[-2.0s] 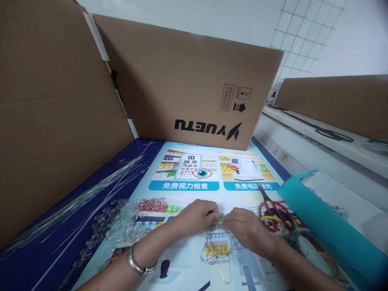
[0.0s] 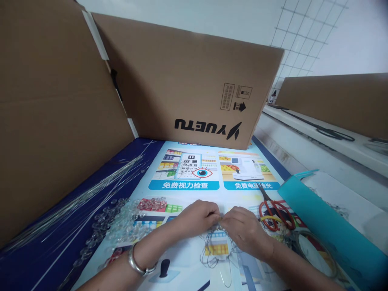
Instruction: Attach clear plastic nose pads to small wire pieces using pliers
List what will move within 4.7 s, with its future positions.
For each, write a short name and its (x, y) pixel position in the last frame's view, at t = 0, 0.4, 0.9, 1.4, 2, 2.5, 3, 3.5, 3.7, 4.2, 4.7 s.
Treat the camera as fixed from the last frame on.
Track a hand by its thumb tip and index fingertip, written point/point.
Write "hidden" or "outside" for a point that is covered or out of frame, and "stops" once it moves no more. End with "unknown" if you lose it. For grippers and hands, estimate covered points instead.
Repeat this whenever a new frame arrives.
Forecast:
right hand: (226, 227)/(221, 228) (228, 227)/(220, 227) (228, 232)/(223, 231) (227, 242)/(228, 240) (228, 240)/(226, 239) (228, 229)/(221, 229) stops

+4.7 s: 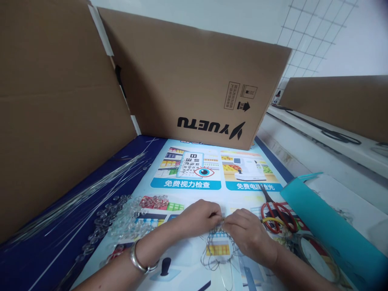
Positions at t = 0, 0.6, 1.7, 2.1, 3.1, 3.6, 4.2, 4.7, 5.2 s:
left hand: (217, 218)/(218, 225) (217, 217)/(217, 225) (217, 226)/(220, 224) (216, 228)/(220, 224) (219, 226)/(220, 225) stops
right hand: (231, 229)/(223, 229) (230, 229)/(223, 229) (233, 228)/(227, 225) (234, 226)/(227, 225) (234, 217)/(233, 217) (237, 226)/(236, 225) (234, 224)/(232, 225) (236, 234)/(226, 234) (236, 235)/(228, 239)

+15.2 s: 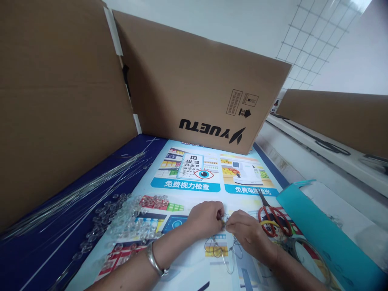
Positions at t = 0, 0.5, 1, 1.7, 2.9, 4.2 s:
right hand: (233, 229)/(226, 233) (231, 231)/(224, 234) (231, 231)/(224, 235) (232, 230)/(224, 234) (230, 224)/(230, 229) (230, 220)/(229, 220)

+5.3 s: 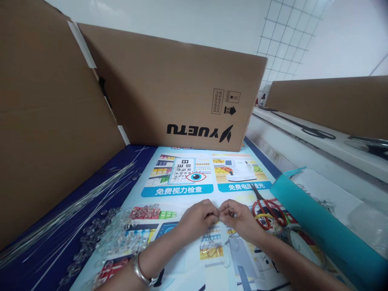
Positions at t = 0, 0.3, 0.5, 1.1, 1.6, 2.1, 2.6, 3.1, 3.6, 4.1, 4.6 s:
needle-nose pliers: hidden hidden hidden hidden hidden hidden (250, 224) (244, 214) (236, 223) stops
right hand: (222, 217)/(221, 215) (223, 216)/(221, 214) (223, 216)/(221, 213) (225, 217)/(222, 213) (225, 217)/(222, 213) (235, 213)/(232, 209) (262, 241)/(253, 216) (258, 229)/(252, 220) (244, 229)/(243, 223) stops

